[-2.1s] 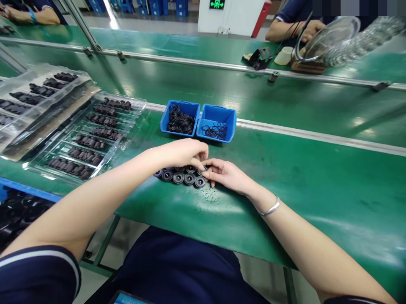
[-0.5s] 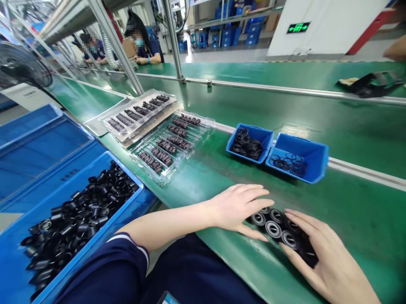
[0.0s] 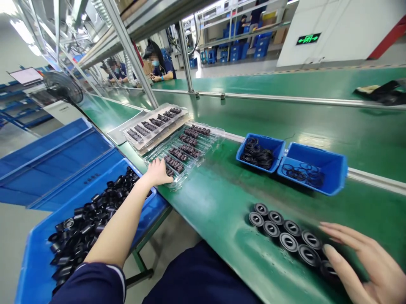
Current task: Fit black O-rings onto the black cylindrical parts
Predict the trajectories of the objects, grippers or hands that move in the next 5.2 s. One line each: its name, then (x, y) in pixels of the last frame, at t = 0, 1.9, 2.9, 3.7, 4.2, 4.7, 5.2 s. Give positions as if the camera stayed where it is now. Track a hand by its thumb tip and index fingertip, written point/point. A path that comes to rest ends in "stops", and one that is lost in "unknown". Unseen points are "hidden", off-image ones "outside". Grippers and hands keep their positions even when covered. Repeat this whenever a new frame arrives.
bunch of small black rotors: (164, 169) hidden (272, 164) (269, 173) (268, 172) (291, 179) (304, 194)
right hand: (326, 245)/(321, 231) (346, 251)/(336, 243) (371, 248)/(356, 251) (364, 245)/(350, 246) (365, 244)/(352, 247) (366, 244)/(355, 250) (369, 246)/(357, 253)

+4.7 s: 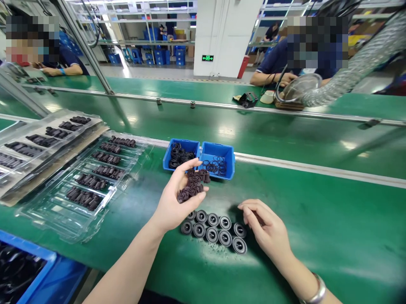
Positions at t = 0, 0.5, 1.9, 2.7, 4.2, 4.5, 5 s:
bunch of small black rotors: (193, 184) (202, 195) (214, 207) (205, 201) stops
small black rotor: hidden hidden hidden (242, 203) (248, 235) (242, 230) (242, 230)
left hand: (205, 192)/(200, 162) (211, 209)/(207, 167) (223, 223)/(222, 185) (206, 201)/(214, 190) (198, 190)/(211, 188) (198, 189)/(211, 187) (205, 195)/(212, 188)
right hand: (246, 209)/(242, 216) (247, 210)/(243, 217) (244, 218)/(246, 199) (240, 201)/(235, 195) (244, 241)/(238, 223) (238, 263)/(239, 218) (239, 241)/(239, 204)

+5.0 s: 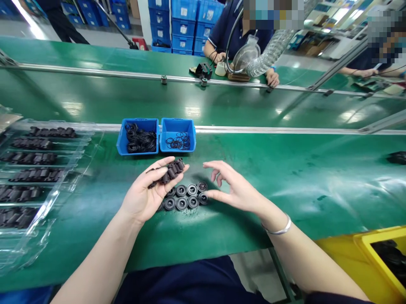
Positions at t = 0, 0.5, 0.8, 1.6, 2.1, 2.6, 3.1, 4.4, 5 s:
small black rotor: hidden (182, 170) (204, 173) (203, 197) (204, 197) (205, 198) (205, 198) hidden hidden
small black rotor: hidden hidden hidden hidden (182, 171) (198, 169) (197, 168) hidden (189, 189)
small black rotor: hidden hidden hidden hidden hidden hidden hidden (189, 178) (194, 201)
left hand: (166, 167)/(173, 160) (181, 179)/(177, 166) (172, 173)/(171, 158) (175, 174)/(176, 160) (177, 177)/(175, 167) (179, 179)/(176, 169) (172, 170)/(170, 163) (183, 180)/(178, 171) (173, 171)/(170, 164)
right hand: (204, 197)/(201, 167) (185, 171)/(185, 166) (204, 177)/(202, 169) (205, 205)/(199, 190) (182, 181)/(179, 164) (194, 174)/(198, 166) (202, 164)/(196, 163) (186, 185)/(189, 169) (197, 207)/(186, 201)

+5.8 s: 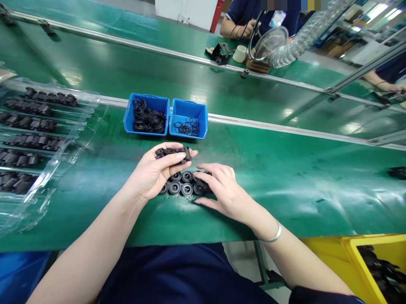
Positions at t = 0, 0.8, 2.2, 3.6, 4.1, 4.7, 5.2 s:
bunch of small black rotors: (173, 154) (180, 162) (155, 154) stops
small black rotor: hidden (197, 161) (188, 175) stops
small black rotor: hidden hidden hidden (191, 183) (187, 188) (184, 188) (183, 186)
left hand: (186, 155)/(182, 148) (192, 167)/(191, 154) (167, 155)/(162, 147) (170, 158)/(168, 149) (170, 156)/(167, 148) (165, 155)/(166, 146) (164, 158)/(165, 147)
right hand: (197, 199)/(194, 175) (192, 168)/(195, 155) (189, 178)/(182, 174) (194, 185)/(186, 181) (190, 191)/(181, 186) (189, 191)/(179, 186) (188, 189)/(178, 185)

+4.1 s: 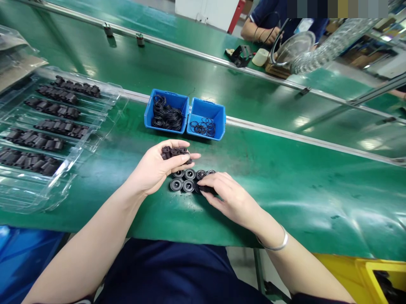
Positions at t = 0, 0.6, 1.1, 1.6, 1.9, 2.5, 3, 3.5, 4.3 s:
small black rotor: hidden hidden hidden hidden hidden hidden (199, 162) (208, 155) (193, 170)
left hand: (193, 155)/(189, 146) (187, 154)/(187, 145) (185, 156)/(187, 146) (187, 157)/(187, 146) (187, 157)/(188, 147) (187, 158)/(187, 147) (194, 160)/(196, 149) (190, 155)/(191, 146) (185, 150)/(185, 143)
right hand: (206, 192)/(198, 186) (205, 192)/(196, 185) (204, 190)/(195, 184) (205, 190)/(195, 182) (203, 190)/(195, 182) (204, 192)/(193, 182) (187, 177)/(192, 149) (207, 160)/(207, 155) (192, 176)/(188, 166)

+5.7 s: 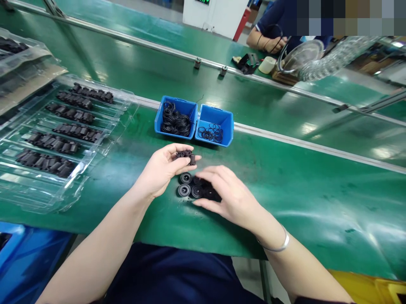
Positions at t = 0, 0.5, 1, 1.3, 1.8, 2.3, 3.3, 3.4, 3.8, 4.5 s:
bunch of small black rotors: (184, 156) (192, 160) (175, 145) stops
small black rotor: hidden (204, 163) (198, 168) (188, 175) (187, 175) (183, 176) stops
small black rotor: hidden hidden hidden hidden hidden hidden (195, 183) (189, 190) (186, 192) (183, 193)
left hand: (194, 158)/(193, 150) (201, 163)/(200, 154) (186, 148)/(182, 141) (188, 148)/(183, 141) (185, 148)/(183, 142) (186, 149)/(184, 142) (188, 149)/(185, 144) (189, 150)/(185, 144) (188, 149)/(185, 143) (185, 151)/(184, 144)
right hand: (197, 198)/(196, 175) (201, 171)/(207, 155) (198, 170)/(193, 165) (189, 180)/(180, 175) (188, 179)/(182, 174) (187, 179)/(177, 174) (195, 185)/(190, 178) (191, 194)/(183, 188) (186, 195)/(178, 191) (185, 200)/(180, 187)

